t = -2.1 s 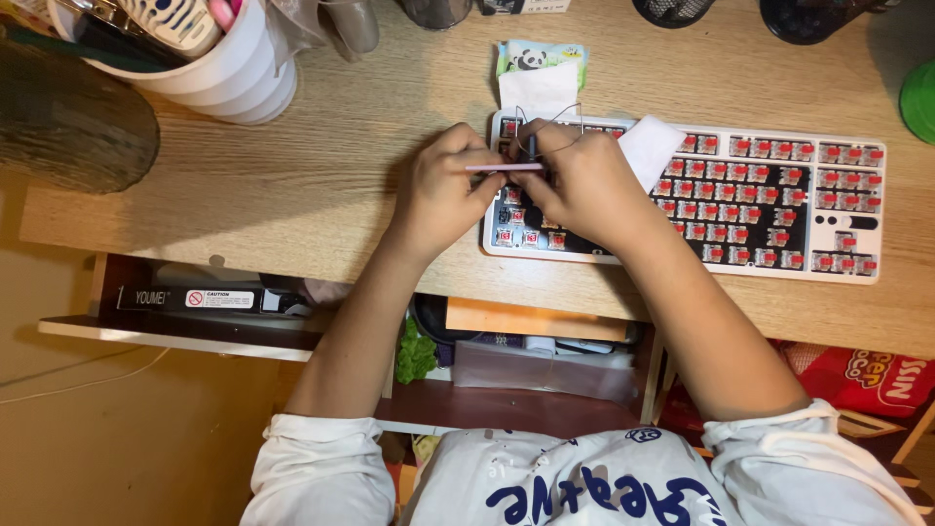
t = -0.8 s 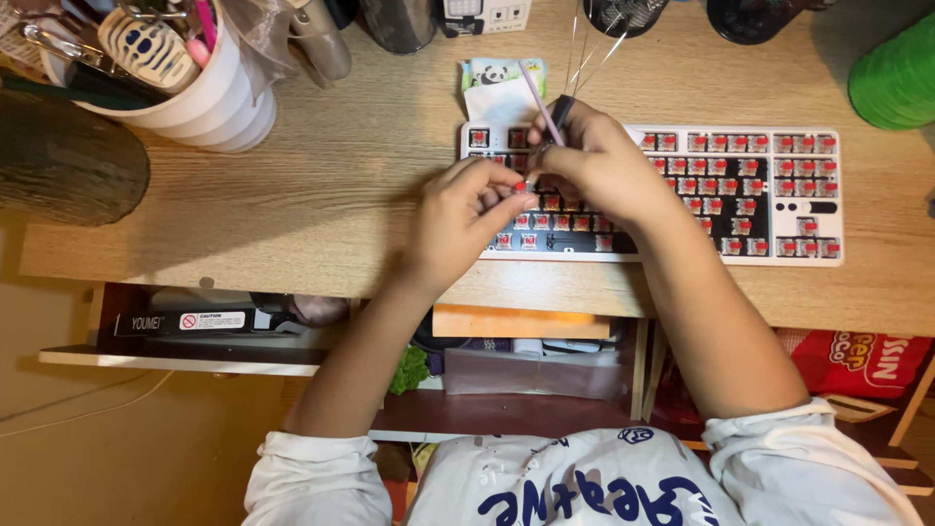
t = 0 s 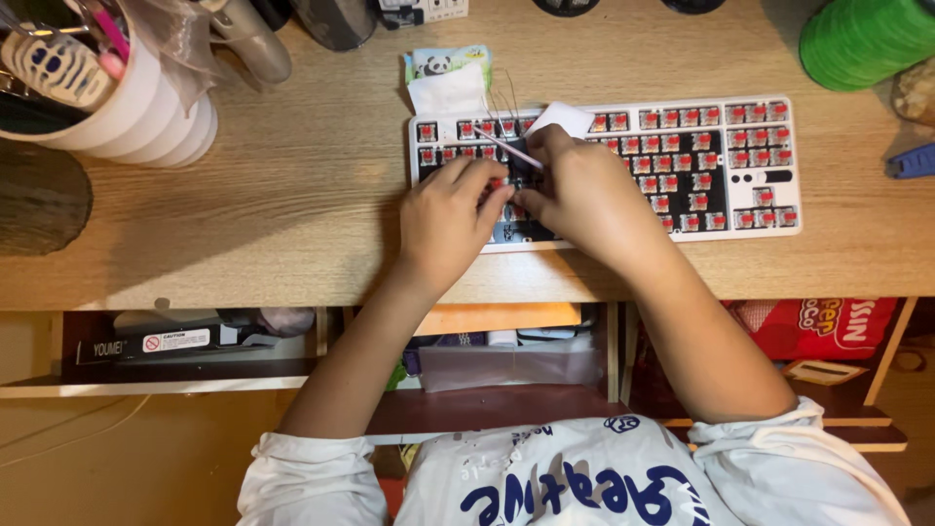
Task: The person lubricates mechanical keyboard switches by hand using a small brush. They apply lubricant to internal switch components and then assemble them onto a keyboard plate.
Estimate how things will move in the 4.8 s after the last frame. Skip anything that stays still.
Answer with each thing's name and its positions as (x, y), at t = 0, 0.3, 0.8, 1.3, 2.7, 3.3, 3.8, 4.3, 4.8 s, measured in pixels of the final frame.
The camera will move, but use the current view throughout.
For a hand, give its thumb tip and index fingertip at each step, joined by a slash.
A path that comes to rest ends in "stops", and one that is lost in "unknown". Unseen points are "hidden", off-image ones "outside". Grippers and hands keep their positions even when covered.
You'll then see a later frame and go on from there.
small pink-handled brush: (511, 150) (504, 135) (479, 119) (471, 132) (461, 136) (459, 144) (469, 129) (473, 113) (500, 101)
wire keycap and switch puller: (511, 143) (495, 152) (458, 171) stops
red-stem keyboard switch: (504, 181) (465, 158) (415, 169) (418, 174) (426, 178) (423, 180) (423, 182) (422, 182) (432, 183)
left hand: (507, 186)/(499, 173) (474, 171)/(462, 149) (420, 175)/(408, 158) (424, 187)/(415, 163) (429, 189)/(420, 167) (429, 191)/(418, 171) (428, 191)/(419, 172) (427, 189)/(417, 174) (439, 191)/(412, 151)
right hand: (517, 197)/(535, 149) (502, 157)/(519, 155) (457, 148)/(449, 147) (446, 160)/(444, 152) (442, 170)/(456, 165) (448, 177)/(455, 169) (448, 162)/(455, 158) (457, 153)/(462, 147) (454, 144)/(471, 134)

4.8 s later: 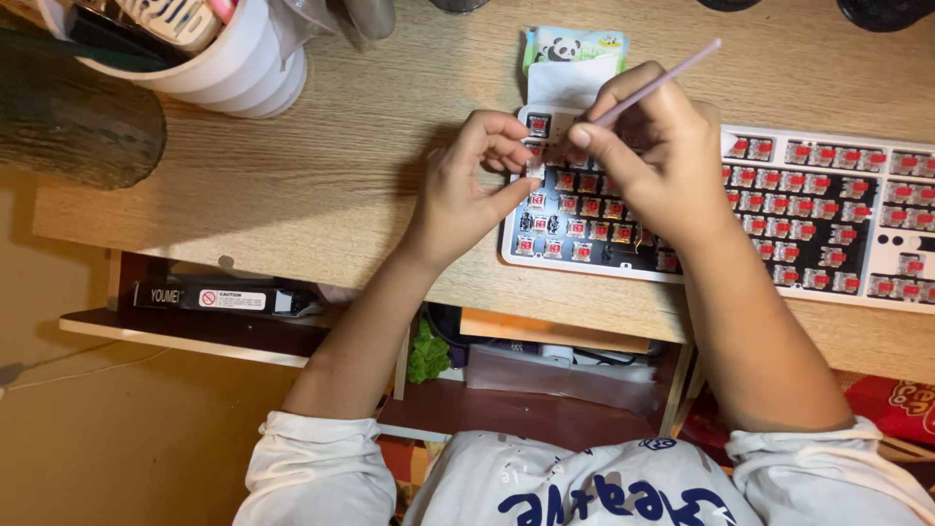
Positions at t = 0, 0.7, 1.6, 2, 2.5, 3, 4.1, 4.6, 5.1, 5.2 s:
small pink-handled brush: (637, 95) (640, 92) (636, 87) (632, 94) (642, 79) (655, 88) (625, 98) (602, 119) (605, 112) (595, 116)
red-stem keyboard switch: (533, 171) (524, 168) (529, 164) (536, 177) (528, 170) (531, 163) (507, 147) (513, 150) (519, 158) (519, 160)
left hand: (538, 179)/(521, 134) (530, 182)/(516, 143) (522, 169)/(533, 146) (539, 189)/(532, 171) (535, 185)/(536, 151) (529, 183)/(533, 155) (514, 154)/(517, 137) (519, 159)/(513, 129) (526, 166)/(529, 143) (528, 169)/(531, 147)
right hand: (572, 133)/(594, 126) (577, 123)/(599, 115) (581, 115)/(606, 106) (579, 121)/(602, 117) (586, 133)/(604, 103) (587, 128)/(615, 106) (575, 124)/(583, 121) (565, 141)/(565, 139) (562, 136)/(568, 133) (558, 139)/(561, 136)

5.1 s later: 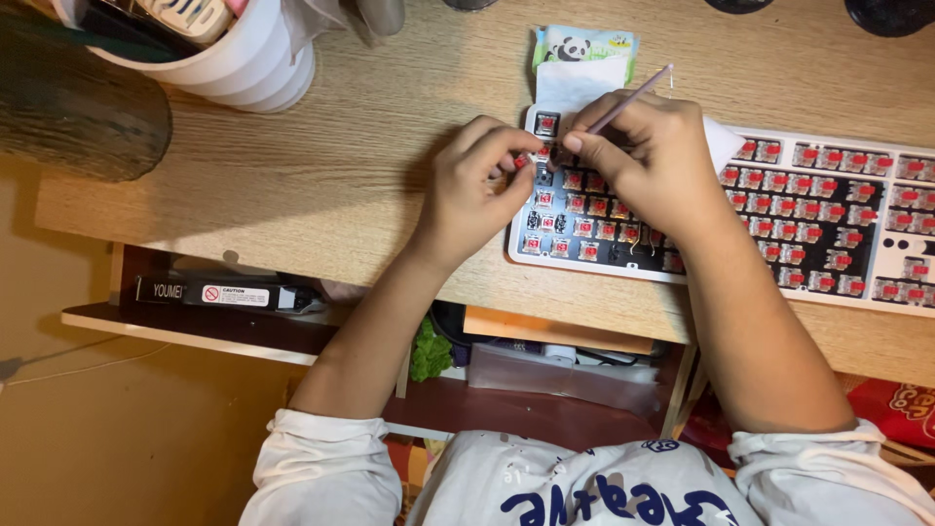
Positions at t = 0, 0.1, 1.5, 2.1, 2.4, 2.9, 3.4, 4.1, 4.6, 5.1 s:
small pink-handled brush: (614, 113) (604, 116) (602, 122) (595, 129) (591, 136) (601, 123) (603, 141) (582, 136) (588, 121) (603, 108)
right hand: (570, 136)/(575, 133) (565, 139)/(568, 136) (565, 151)/(565, 142) (555, 156)/(554, 148) (553, 158)/(554, 151) (562, 145)/(564, 138) (565, 164)/(559, 151) (552, 163)/(551, 155) (548, 154)/(554, 150) (564, 139)/(565, 132)

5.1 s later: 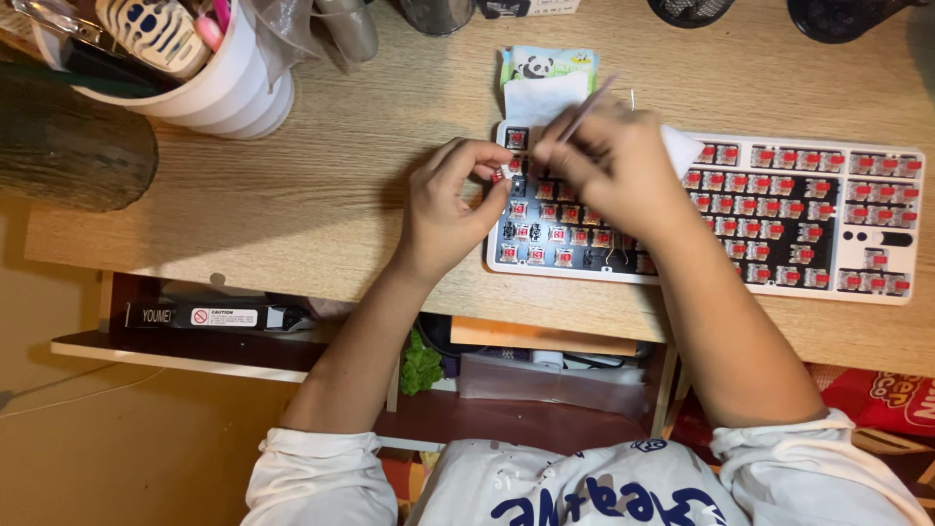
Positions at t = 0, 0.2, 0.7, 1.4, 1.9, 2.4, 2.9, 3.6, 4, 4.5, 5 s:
small pink-handled brush: (576, 123) (570, 128) (555, 147) (554, 153) (617, 97) (600, 104) (592, 108) (563, 128) (558, 132) (637, 90) (667, 98)
red-stem keyboard switch: (500, 174) (502, 175) (501, 177) (504, 178) (495, 170) (523, 180) (526, 179) hidden hidden hidden hidden
left hand: (505, 180)/(505, 155) (506, 180)/(506, 155) (504, 184)/(504, 158) (506, 186)/(504, 160) (501, 177)/(498, 152) (522, 193)/(524, 171) (525, 186)/(529, 167) (520, 186)/(520, 167) (519, 184)/(524, 167) (557, 190)/(545, 173) (625, 209)/(614, 206)
right hand: (540, 153)/(541, 147) (532, 158)/(540, 150) (525, 175)/(534, 166) (518, 173)/(532, 171) (563, 126)/(566, 128) (555, 132)/(558, 132) (549, 140)/(554, 136) (533, 156)/(543, 154) (529, 160)/(539, 154) (587, 133)/(589, 127) (633, 143)/(643, 143)

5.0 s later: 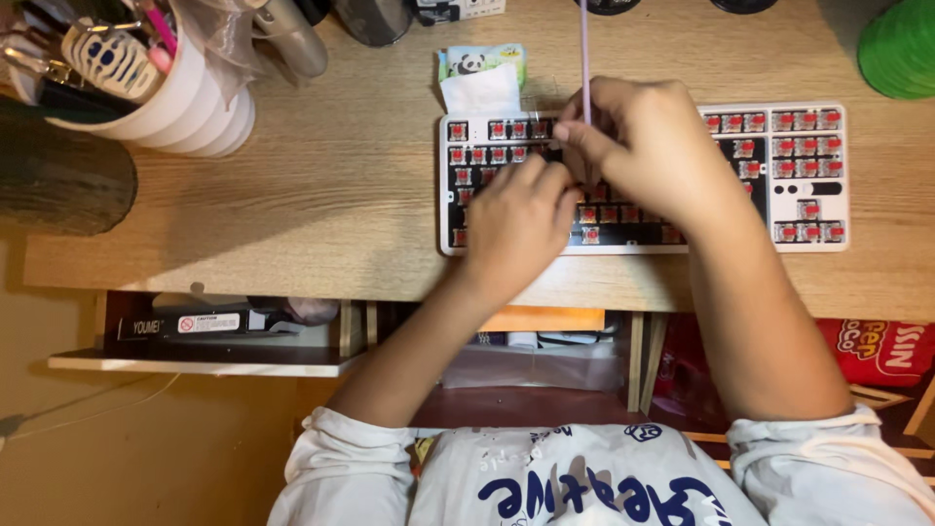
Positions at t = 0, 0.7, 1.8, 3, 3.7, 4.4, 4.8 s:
small pink-handled brush: (586, 80) (586, 134) (487, 91) (481, 146) (515, 156) (511, 126) (499, 143)
small folded white wipe: hidden (596, 143) (465, 173) (469, 178) (466, 184) (455, 161) (464, 180)
left hand: (568, 193)/(557, 191) (598, 222)/(608, 195) (463, 176)/(458, 160) (480, 197)/(467, 173) (472, 211)/(468, 193) (459, 184)/(459, 173) (459, 192)/(462, 182)
right hand: (559, 127)/(571, 126) (607, 162)/(614, 144) (502, 123)/(484, 81) (494, 151)/(491, 136) (495, 186)/(493, 179) (485, 160)/(491, 148) (482, 182)/(483, 172)

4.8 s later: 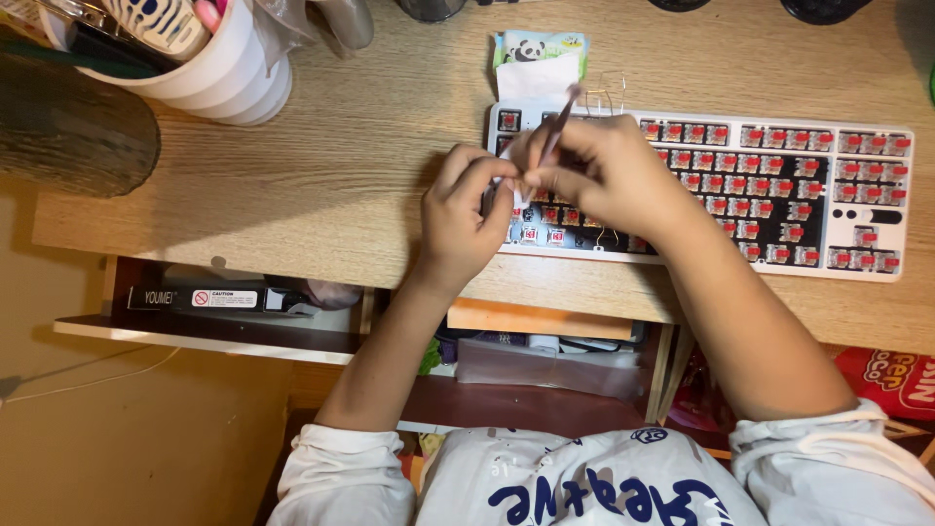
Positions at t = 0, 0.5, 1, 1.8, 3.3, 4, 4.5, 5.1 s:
small pink-handled brush: (557, 131) (560, 131) (560, 123) (622, 63) (601, 132) (594, 67) (556, 58) (601, 21)
small folded white wipe: (519, 167) (518, 160) (518, 154) (575, 164) (579, 175) (627, 187) stops
flat white wipe: (536, 79) (536, 79) (536, 79) (536, 79) (536, 79) (536, 79) (546, 83) (543, 148)
left hand: (506, 179)/(510, 169) (506, 182)/(507, 165) (506, 181)/(511, 164) (580, 216)/(553, 171) (534, 160)/(523, 133) (562, 121)/(558, 105) (548, 103)/(537, 74) (512, 147)/(498, 119)
right hand: (533, 171)/(536, 160) (538, 164)/(537, 157) (539, 167)/(543, 156) (582, 102)/(576, 88) (592, 163)/(600, 148) (604, 118)/(610, 82) (583, 96)/(585, 61) (583, 83)/(589, 102)

